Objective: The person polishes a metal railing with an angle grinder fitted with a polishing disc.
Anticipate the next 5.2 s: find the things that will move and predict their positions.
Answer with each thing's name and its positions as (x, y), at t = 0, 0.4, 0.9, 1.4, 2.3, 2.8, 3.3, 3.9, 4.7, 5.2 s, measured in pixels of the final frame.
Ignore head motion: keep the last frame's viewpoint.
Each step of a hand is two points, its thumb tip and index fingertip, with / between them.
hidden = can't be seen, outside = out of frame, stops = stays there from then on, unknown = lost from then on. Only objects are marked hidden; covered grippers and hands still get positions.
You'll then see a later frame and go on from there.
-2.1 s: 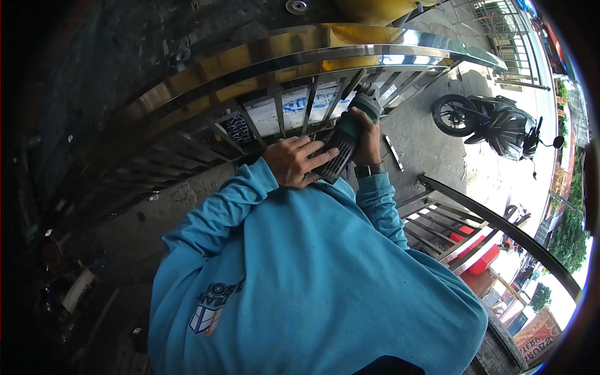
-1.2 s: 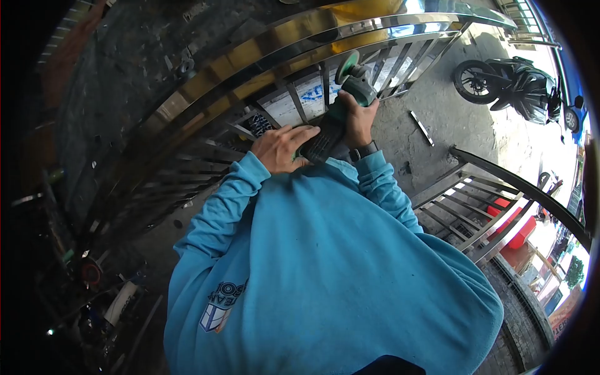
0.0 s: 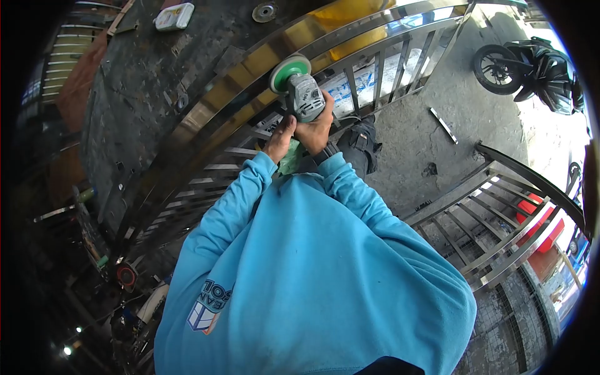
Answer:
angle grinder with green polishing disc: (304, 98) (345, 73) (422, 37) (423, 41) (278, 122) (349, 77) (314, 54) (177, 130) (308, 29) (240, 55)
green polishing compound bar: (290, 157) (321, 130) (397, 75) (396, 82) (259, 176) (317, 135) (346, 137) (221, 149) (389, 70) (298, 80)
left hand: (294, 116)/(299, 111) (332, 88)/(334, 82) (419, 41)/(406, 45) (417, 43)/(403, 50) (264, 139)/(275, 134) (334, 88)/(337, 91) (314, 74)/(352, 78) (182, 137)/(197, 121) (314, 33)/(375, 22) (236, 70)/(279, 47)
right hand: (287, 113)/(318, 89) (326, 82)/(361, 68) (405, 35)/(432, 38) (405, 38)/(430, 41) (261, 135)/(291, 114) (324, 83)/(365, 73) (310, 77)/(330, 29) (196, 135)/(177, 107) (315, 41)/(310, 0) (261, 64)/(245, 30)

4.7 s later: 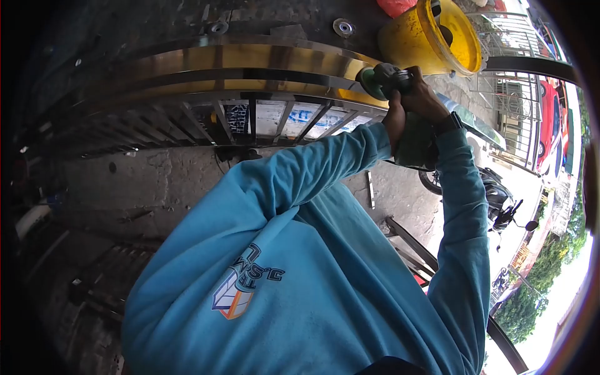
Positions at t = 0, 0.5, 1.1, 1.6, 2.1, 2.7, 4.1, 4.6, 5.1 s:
angle grinder with green polishing disc: (392, 82) (337, 51) (164, 47) (280, 38) (406, 90) (280, 39) (179, 37) (186, 45) (352, 70)
green polishing compound bar: (414, 142) (369, 107) (194, 76) (315, 88) (419, 141) (320, 85) (206, 66) (225, 82) (373, 135)
left hand: (394, 88)/(428, 114) (330, 58)/(379, 79) (163, 50)/(191, 47) (277, 43)/(330, 61) (406, 94)/(438, 125) (271, 48)/(326, 57) (176, 41)/(200, 34) (187, 53)/(228, 55) (348, 78)/(393, 111)
right hand: (392, 93)/(409, 69) (340, 69)/(350, 38) (173, 54)/(184, 19) (283, 53)/(298, 19) (403, 98)/(420, 79) (294, 52)/(299, 22) (186, 48)/(206, 7) (193, 57)/(211, 19) (350, 84)/(374, 61)

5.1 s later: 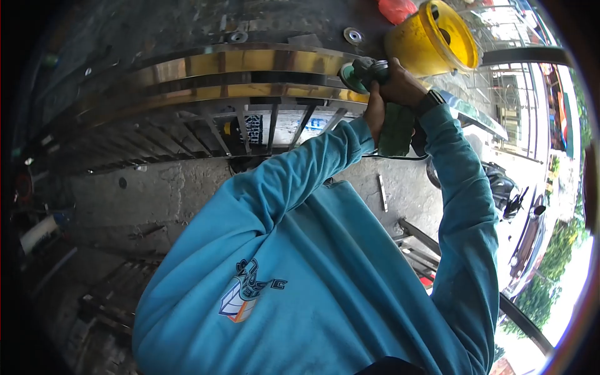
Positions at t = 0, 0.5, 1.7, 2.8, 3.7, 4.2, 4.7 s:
angle grinder with green polishing disc: (373, 73) (358, 61) (180, 54) (321, 60) (364, 77) (414, 134) (292, 111)
green polishing compound bar: (397, 129) (383, 113) (219, 86) (335, 117) (369, 134) (395, 186) (294, 174)
left hand: (371, 80)/(412, 107) (355, 66)/(399, 91) (180, 62)/(222, 65) (315, 64)/(357, 91) (360, 80)/(397, 109) (407, 133)/(420, 159) (287, 121)/(314, 140)
right hand: (372, 85)/(390, 65) (358, 76)/(379, 55) (185, 69)/(201, 29) (317, 73)/(342, 51) (354, 92)/(378, 70) (408, 142)/(427, 134) (286, 126)/(307, 95)

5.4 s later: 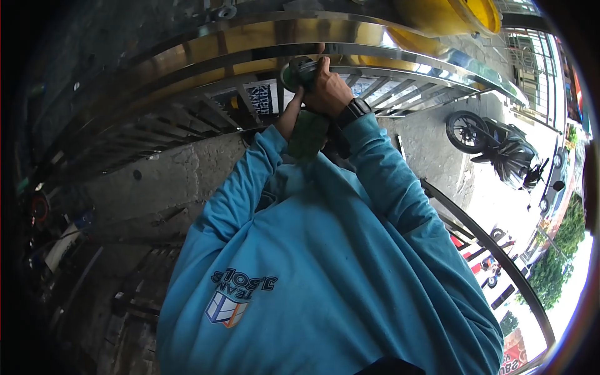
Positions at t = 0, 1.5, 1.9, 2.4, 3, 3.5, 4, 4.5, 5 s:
angle grinder with green polishing disc: (306, 75) (337, 77) (390, 75) (446, 83) (443, 83) (468, 135) (481, 144) stops
green polishing compound bar: (307, 135) (336, 136) (393, 126) (442, 120) (443, 124) hidden hidden hidden (445, 115)
left hand: (302, 86)/(330, 106) (331, 86)/(358, 105) (385, 80)/(410, 103) (442, 86)/(455, 110) (444, 86)/(445, 91) (477, 158)/(457, 143) (462, 161)/(475, 142) (461, 164)/(470, 142) (456, 87)/(447, 96)
right hand: (301, 89)/(325, 65) (329, 90)/(354, 71) (384, 83)/(402, 64) (442, 91)/(454, 80) (435, 91)/(449, 80) (467, 123)/(474, 121) (490, 135)/(482, 129) (481, 129)/(473, 124) (488, 131)/(486, 126)

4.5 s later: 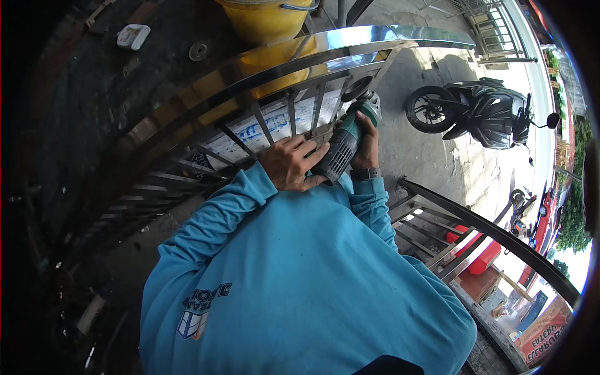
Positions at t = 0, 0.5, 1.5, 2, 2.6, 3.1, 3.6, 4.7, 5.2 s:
angle grinder with green polishing disc: (348, 137) (353, 134) (340, 133) (351, 143) (341, 144) (291, 112) (267, 106) (271, 98) (309, 88)
green polishing compound bar: hidden (265, 137) (307, 118) hidden hidden hidden (284, 175) (293, 167) (319, 144)
left hand: (322, 180)/(327, 145) (249, 101)/(269, 109) (309, 99)/(312, 102) (330, 196)/(346, 162) (324, 196)/(333, 170) (322, 166)/(292, 131) (295, 138)/(262, 115) (294, 120)/(265, 110) (326, 100)/(302, 87)
right hand: (358, 113)/(351, 112) (355, 114)/(364, 105) (329, 120)/(363, 94) (362, 117)/(352, 114) (338, 123)/(345, 116) (283, 122)/(292, 84) (264, 115)/(273, 81) (270, 107)/(281, 80) (298, 99)/(310, 69)

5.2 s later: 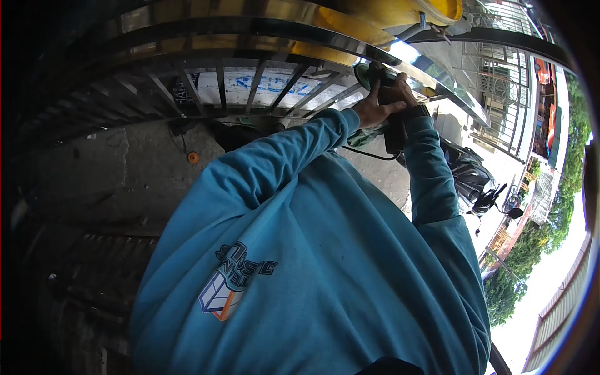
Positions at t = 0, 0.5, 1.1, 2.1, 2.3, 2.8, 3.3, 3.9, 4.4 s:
angle grinder with green polishing disc: (382, 84) (374, 80) (373, 74) (369, 70) (366, 67) (379, 73) (345, 66) (389, 79) (356, 67)
green polishing compound bar: (364, 136) (356, 138) (356, 134) (357, 130) (353, 130) (359, 124) (332, 133) (374, 127) (340, 132)
left hand: (404, 108)/(375, 79) (392, 102)/(361, 73) (391, 93)/(362, 73) (390, 86)/(368, 71) (387, 89)/(362, 72) (395, 83)/(380, 74) (361, 87)/(347, 73) (409, 94)/(389, 83) (372, 89)/(356, 74)
right hand: (364, 86)/(385, 68) (359, 87)/(382, 69) (358, 83)/(384, 63) (353, 80)/(386, 62) (351, 79)/(386, 62) (367, 92)/(383, 63) (330, 78)/(361, 56) (383, 97)/(384, 85) (341, 78)/(372, 61)

